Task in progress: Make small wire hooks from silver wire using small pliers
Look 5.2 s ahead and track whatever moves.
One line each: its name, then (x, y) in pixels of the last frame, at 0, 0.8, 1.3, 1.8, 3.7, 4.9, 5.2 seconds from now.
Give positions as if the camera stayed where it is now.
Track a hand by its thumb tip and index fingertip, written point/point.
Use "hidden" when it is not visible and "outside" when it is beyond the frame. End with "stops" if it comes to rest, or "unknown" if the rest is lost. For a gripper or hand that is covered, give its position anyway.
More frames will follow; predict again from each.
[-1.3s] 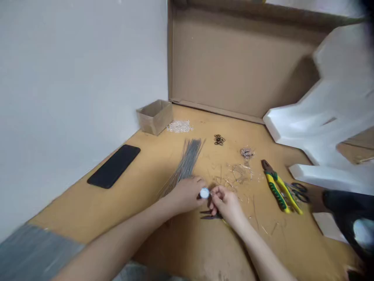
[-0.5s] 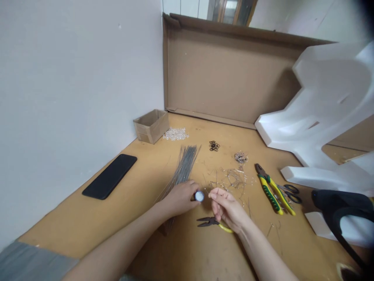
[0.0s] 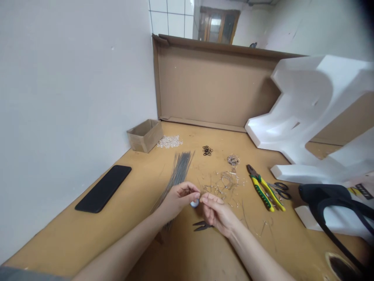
thin silver wire: (200, 195) (204, 194) (202, 193) (202, 192) (218, 185) (220, 186) (217, 184)
left hand: (199, 195)/(198, 194) (202, 195)/(202, 192) (199, 193)/(202, 193) (199, 193)/(202, 193) (194, 186)/(195, 188) (195, 187)/(196, 189) (196, 190)/(198, 192)
right hand: (203, 197)/(202, 204) (206, 196)/(205, 204) (204, 196)/(202, 204) (205, 196)/(203, 205) (241, 179)/(243, 178) (249, 177)/(250, 172) (246, 177)/(242, 171)

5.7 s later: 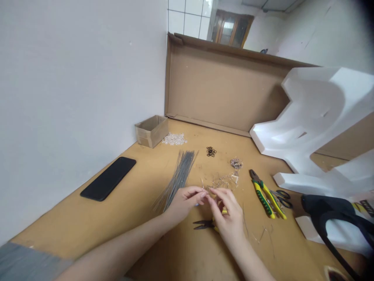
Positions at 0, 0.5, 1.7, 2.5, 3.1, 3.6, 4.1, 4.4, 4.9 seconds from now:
left hand: (206, 194)/(209, 196) (208, 201)/(207, 215) (206, 206)/(208, 215) (206, 206)/(208, 213) (206, 206)/(208, 215) (207, 205)/(207, 213) (207, 205)/(206, 213) (207, 206)/(207, 212) (205, 203)/(207, 210)
right hand: (212, 201)/(209, 192) (210, 200)/(207, 199) (212, 199)/(209, 199) (211, 199)/(209, 202) (212, 199)/(210, 197) (211, 199)/(210, 199) (211, 200)/(210, 200) (219, 196)/(217, 196) (213, 193)/(208, 194)

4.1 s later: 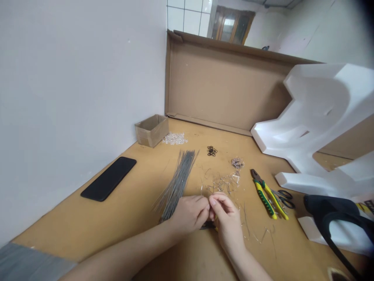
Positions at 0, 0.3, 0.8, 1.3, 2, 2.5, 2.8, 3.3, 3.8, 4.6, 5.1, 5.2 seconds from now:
right hand: (211, 201)/(210, 200) (220, 196)/(218, 196) (214, 194)/(208, 195) stops

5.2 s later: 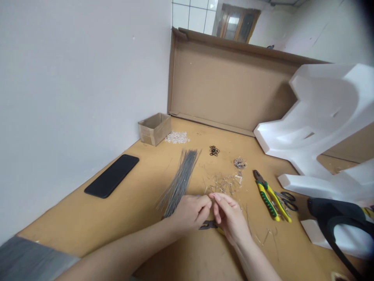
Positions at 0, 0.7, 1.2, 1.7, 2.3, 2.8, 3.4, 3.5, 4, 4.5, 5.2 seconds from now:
right hand: (216, 195)/(209, 195) (214, 201)/(210, 195) (213, 201)/(208, 197) (214, 201)/(211, 198) (213, 203)/(210, 196) (212, 204)/(208, 199) (212, 204)/(211, 201) (212, 204)/(210, 202) (219, 201)/(217, 199) (217, 203)/(214, 202) (216, 203)/(213, 202)

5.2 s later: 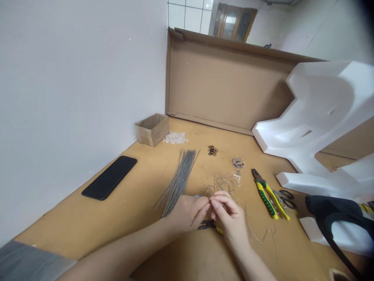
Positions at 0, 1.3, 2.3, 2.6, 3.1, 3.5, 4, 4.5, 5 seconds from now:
thin silver wire: (210, 201) (212, 262) (215, 253) (216, 246) (203, 212) (194, 198) (194, 199) (211, 233) (215, 245)
left hand: (208, 208)/(210, 213) (211, 206)/(212, 217) (210, 201)/(212, 213) (208, 196)/(210, 207) (188, 174)/(191, 180) (186, 173)/(190, 179) (186, 173)/(190, 180) (199, 187)/(202, 196) (205, 196)/(208, 206)
right hand: (214, 202)/(211, 202) (214, 198)/(210, 200) (214, 197)/(211, 197) (215, 194)/(211, 195) (217, 192)/(216, 194) (202, 200)/(202, 206) (200, 199)/(201, 204) (208, 190)/(205, 192) (210, 191)/(207, 193)

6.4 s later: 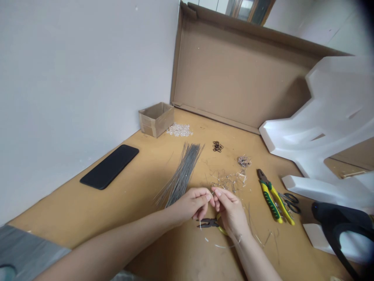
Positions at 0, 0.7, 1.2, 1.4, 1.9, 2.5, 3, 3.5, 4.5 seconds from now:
thin silver wire: (220, 246) (218, 245) (218, 247) (218, 245) (218, 245) (218, 245) (218, 245) (210, 228) (215, 230)
left hand: (212, 195)/(212, 206) (212, 194)/(213, 206) (213, 196)/(213, 207) (212, 195)/(213, 206) (212, 195)/(213, 206) (212, 194)/(213, 206) (212, 195)/(214, 206) (202, 180)/(205, 190) (203, 183)/(206, 193)
right hand: (216, 191)/(212, 189) (217, 191)/(213, 188) (216, 190)/(213, 191) (217, 190)/(214, 190) (218, 191)/(215, 189) (217, 190)/(214, 191) (216, 190)/(214, 192) (207, 195)/(206, 195) (204, 196)/(205, 195)

